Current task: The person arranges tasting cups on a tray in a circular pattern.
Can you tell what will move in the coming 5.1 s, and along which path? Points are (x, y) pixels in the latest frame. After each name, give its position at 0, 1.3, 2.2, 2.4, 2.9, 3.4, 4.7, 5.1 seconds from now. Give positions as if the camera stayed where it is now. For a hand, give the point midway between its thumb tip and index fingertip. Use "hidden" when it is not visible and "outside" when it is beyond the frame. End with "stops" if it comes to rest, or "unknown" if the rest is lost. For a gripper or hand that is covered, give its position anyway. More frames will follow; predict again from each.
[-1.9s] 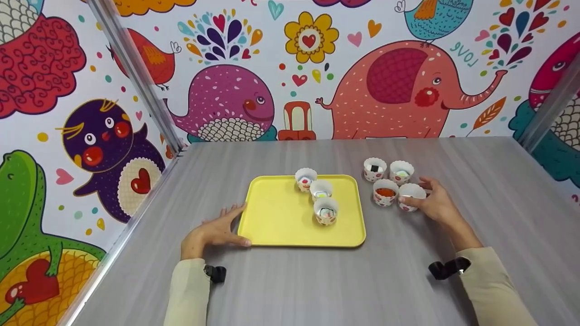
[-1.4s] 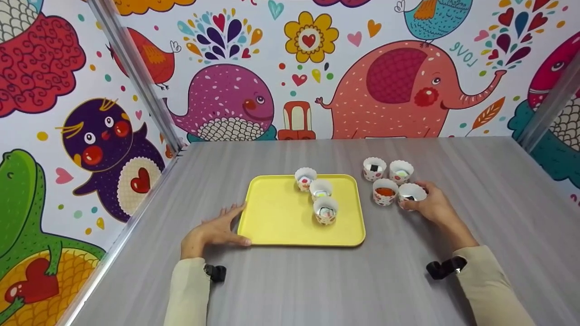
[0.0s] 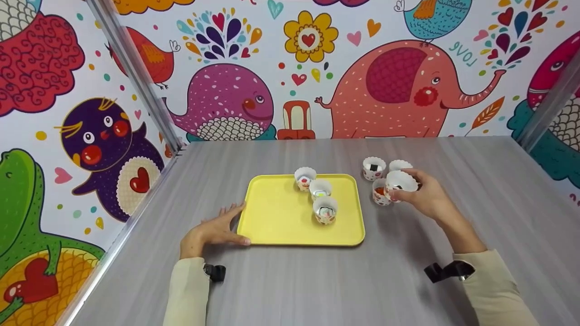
paper cup with triangular rice ball: (401, 186) (349, 214) (318, 228) (314, 229) stops
right hand: (394, 185) (343, 216) (312, 229) (309, 230) (309, 229) (314, 227) (370, 200) (379, 193)

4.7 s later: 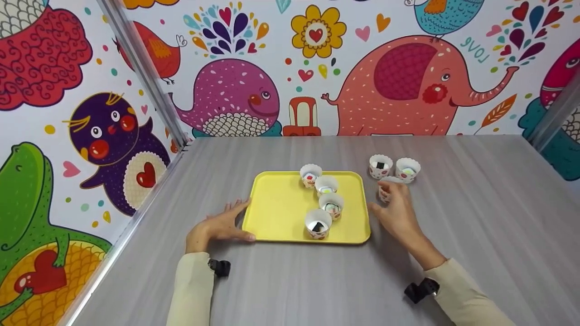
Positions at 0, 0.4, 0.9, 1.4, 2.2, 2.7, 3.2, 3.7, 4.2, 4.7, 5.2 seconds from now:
paper cup with red food: (388, 188) (388, 188) (391, 189) (391, 189) (391, 189) (391, 189) (389, 188) (385, 185) (374, 183) (356, 184) (335, 188)
right hand: (376, 198) (386, 192) (387, 187) (388, 187) (388, 189) (389, 190) (387, 189) (381, 185) (370, 185) (351, 185) (331, 190)

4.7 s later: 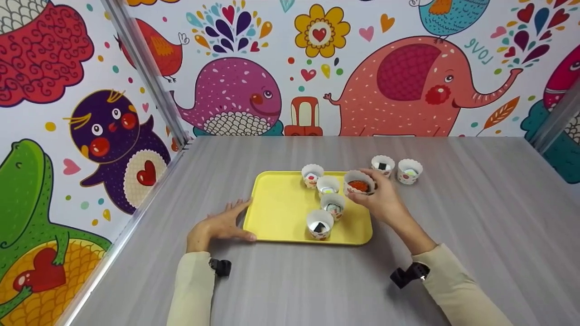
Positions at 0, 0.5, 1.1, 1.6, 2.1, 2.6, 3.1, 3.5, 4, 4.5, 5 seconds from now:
paper cup with red food: (359, 185) (337, 188) (314, 193) (302, 197) (298, 203) (298, 211) stops
right hand: (353, 186) (333, 190) (306, 196) (296, 201) (294, 208) (296, 215) (295, 213) (298, 200) (323, 182) (350, 177) (376, 176)

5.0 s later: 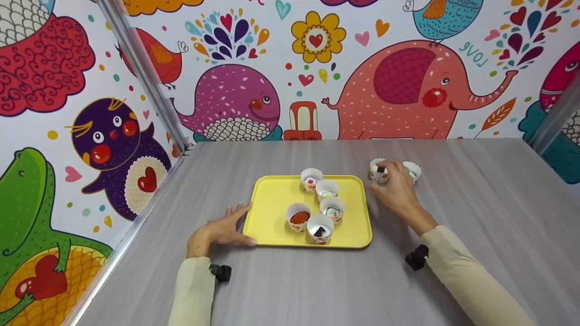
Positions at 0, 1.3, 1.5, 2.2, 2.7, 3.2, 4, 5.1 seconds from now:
paper cup with green food: (411, 172) (411, 172) (411, 172) (407, 173) (409, 173) (410, 167) (390, 158) (344, 166)
right hand: (374, 179) (403, 169) (404, 169) (408, 176) (410, 177) (410, 169) (388, 161) (344, 167)

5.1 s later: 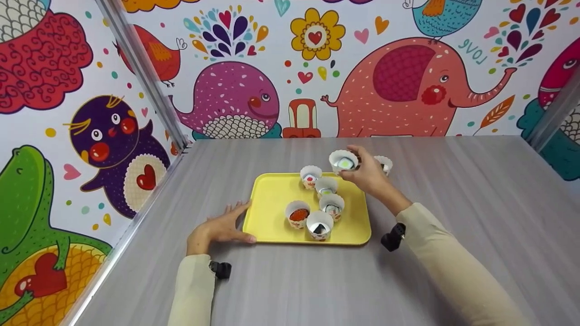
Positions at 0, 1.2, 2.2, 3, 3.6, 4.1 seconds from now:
paper cup with green food: (343, 163) (297, 179) (288, 193) (287, 197) stops
right hand: (343, 164) (293, 181) (286, 193) (296, 181) (317, 166) (343, 161)

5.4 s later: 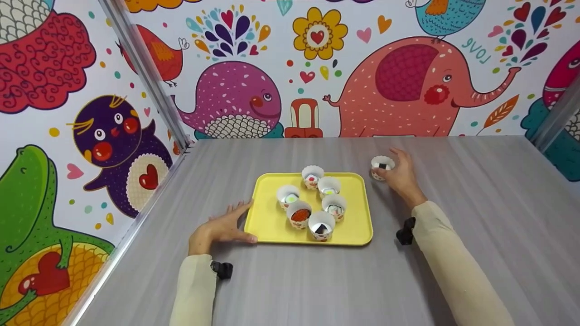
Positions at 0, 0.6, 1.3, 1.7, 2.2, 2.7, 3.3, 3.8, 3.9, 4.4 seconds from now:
paper cup with square seaweed sushi: (382, 168) (382, 167) (381, 167) (378, 168) (374, 162) (361, 157) (342, 156) (326, 157) (322, 158) (306, 165)
right hand: (382, 163) (384, 166) (383, 169) (380, 168) (375, 162) (360, 158) (340, 160) (323, 160) (320, 161) (304, 167)

